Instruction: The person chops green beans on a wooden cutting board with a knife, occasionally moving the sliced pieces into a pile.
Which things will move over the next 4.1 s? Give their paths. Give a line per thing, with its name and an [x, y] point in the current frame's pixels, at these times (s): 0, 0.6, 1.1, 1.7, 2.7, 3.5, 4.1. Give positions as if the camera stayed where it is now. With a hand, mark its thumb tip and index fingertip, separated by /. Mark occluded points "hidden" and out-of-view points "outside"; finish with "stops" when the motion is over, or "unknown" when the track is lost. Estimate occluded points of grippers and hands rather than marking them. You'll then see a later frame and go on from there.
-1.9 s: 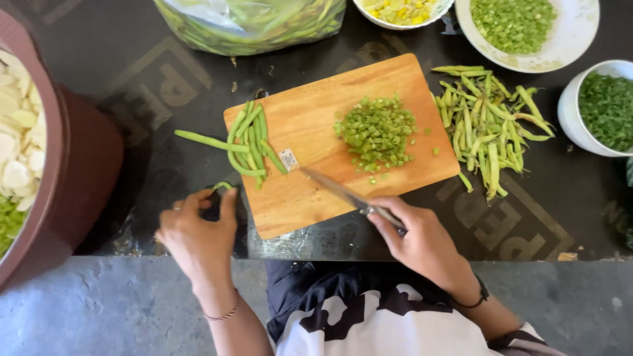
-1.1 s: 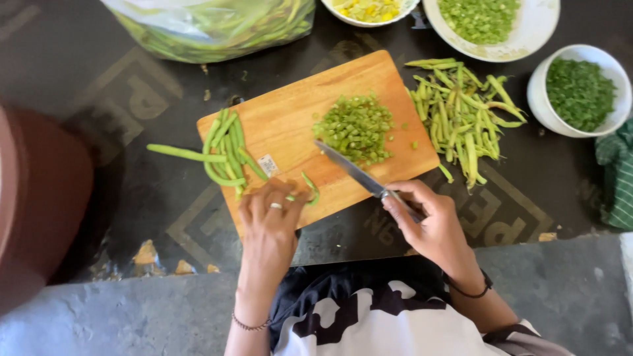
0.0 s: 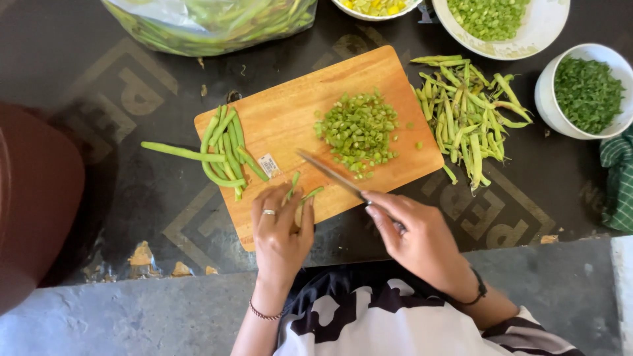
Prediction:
kitchen knife: [350, 187] [325, 194] [311, 187] [322, 200] [325, 194] [314, 193] [320, 201]
right hand: [369, 212]/[366, 195] [346, 226]/[341, 205] [339, 226]/[320, 191] [345, 232]/[343, 216] [348, 222]/[342, 209] [336, 225]/[329, 208] [345, 234]/[333, 215]

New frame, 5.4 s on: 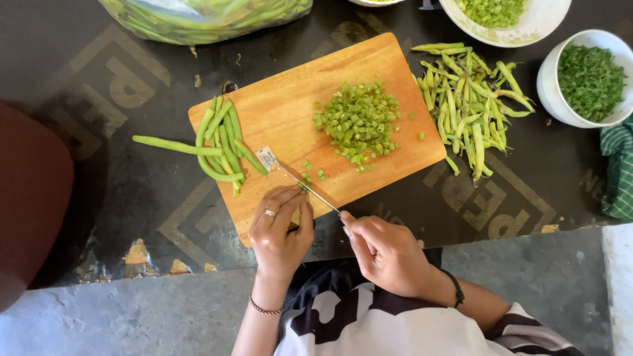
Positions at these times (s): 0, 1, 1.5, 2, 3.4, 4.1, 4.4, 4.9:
kitchen knife: [324, 201] [320, 198] [321, 205] [307, 192] [324, 204] [316, 197] [310, 202] [323, 206]
right hand: [349, 233]/[351, 228] [340, 228]/[336, 212] [345, 236]/[345, 230] [330, 225]/[322, 202] [351, 236]/[352, 230] [339, 229]/[339, 224] [332, 227]/[327, 219] [346, 237]/[344, 228]

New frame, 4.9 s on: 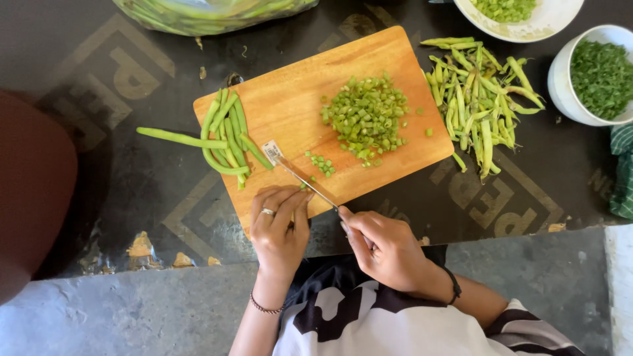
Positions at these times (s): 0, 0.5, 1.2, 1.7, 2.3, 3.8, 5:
kitchen knife: [324, 198] [319, 190] [319, 192] [312, 192] [343, 157] [342, 180] [297, 174]
short green bean: [257, 152] [257, 152] [257, 152] [257, 152] [257, 152] [288, 184] [289, 202]
left hand: [302, 197]/[304, 192] [300, 197]/[305, 191] [296, 194]/[298, 192] [296, 192]/[286, 205] [300, 184]/[299, 190] [294, 189]/[278, 185] [295, 189]/[291, 179]
right hand: [347, 230]/[345, 220] [340, 223]/[337, 209] [340, 225]/[342, 217] [333, 227]/[330, 214] [362, 184]/[362, 171] [362, 208]/[360, 193] [321, 211]/[313, 188]

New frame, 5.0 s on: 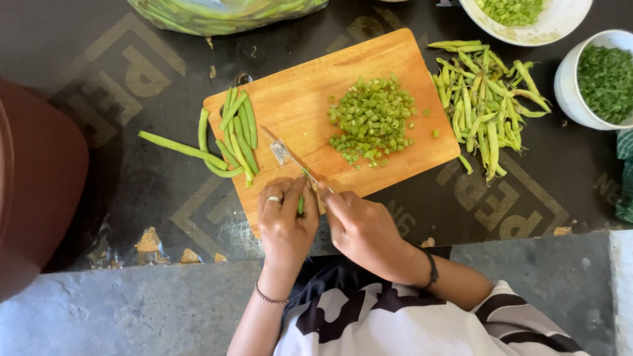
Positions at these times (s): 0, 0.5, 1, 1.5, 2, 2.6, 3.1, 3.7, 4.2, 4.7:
kitchen knife: [309, 173] [326, 185] [330, 188] [323, 186] [308, 169] [347, 174] [334, 191] [322, 188] [337, 191] [324, 190]
left hand: [306, 187]/[302, 177] [311, 188]/[307, 181] [312, 188]/[309, 183] [314, 188]/[311, 180] [312, 189]/[310, 182] [309, 190]/[308, 177] [310, 191]/[308, 180] [310, 192]/[308, 186] [311, 191]/[310, 184] [313, 194]/[313, 187]
right hand: [331, 210]/[324, 187] [348, 216]/[339, 193] [353, 221]/[348, 205] [349, 224]/[340, 202] [332, 208]/[322, 182] [365, 207]/[365, 194] [357, 226]/[357, 219] [345, 224]/[334, 201] [360, 226]/[355, 208] [348, 224]/[340, 206]

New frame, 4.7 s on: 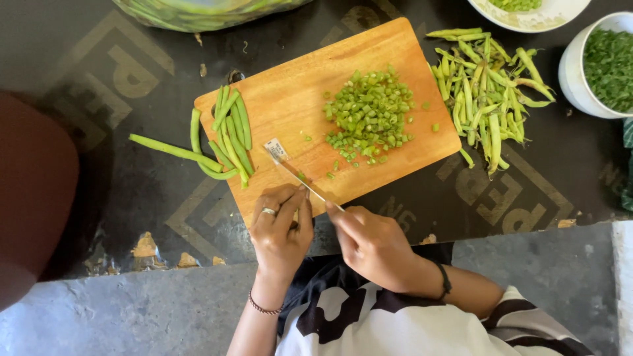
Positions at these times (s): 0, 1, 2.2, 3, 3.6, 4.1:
kitchen knife: [314, 191] [305, 192] [297, 186] [308, 188] [297, 182] [321, 193]
right hand: [339, 224]/[329, 207] [338, 228]/[326, 211] [326, 223]/[313, 196] [333, 221]/[330, 215] [325, 216]/[314, 194] [345, 225]/[342, 216]

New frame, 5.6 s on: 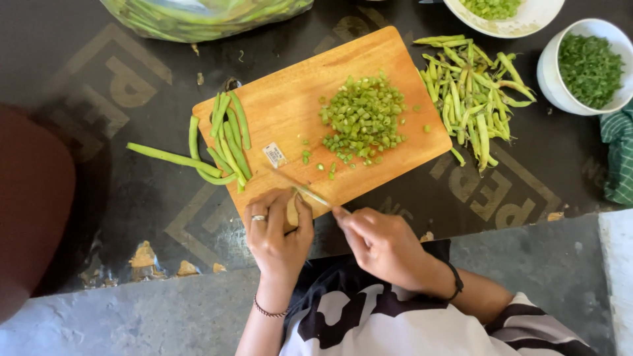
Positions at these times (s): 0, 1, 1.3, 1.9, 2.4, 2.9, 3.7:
kitchen knife: [318, 198] [370, 151] [401, 150] [387, 153] [343, 187] [324, 188] [305, 168]
long straight green bean: [174, 158] [174, 158] [164, 162] [153, 153] [279, 205] stops
left hand: [293, 196]/[288, 190] [338, 175]/[332, 149] [189, 162]/[187, 164] [162, 157]/[160, 168] [282, 213]/[270, 203] [301, 186]/[300, 176] [304, 187]/[303, 175]
right hand: [343, 227]/[337, 215] [385, 178]/[387, 165] [414, 179]/[416, 161] [401, 184]/[402, 167] [364, 214]/[363, 200] [345, 218]/[341, 204] [328, 201]/[320, 181]

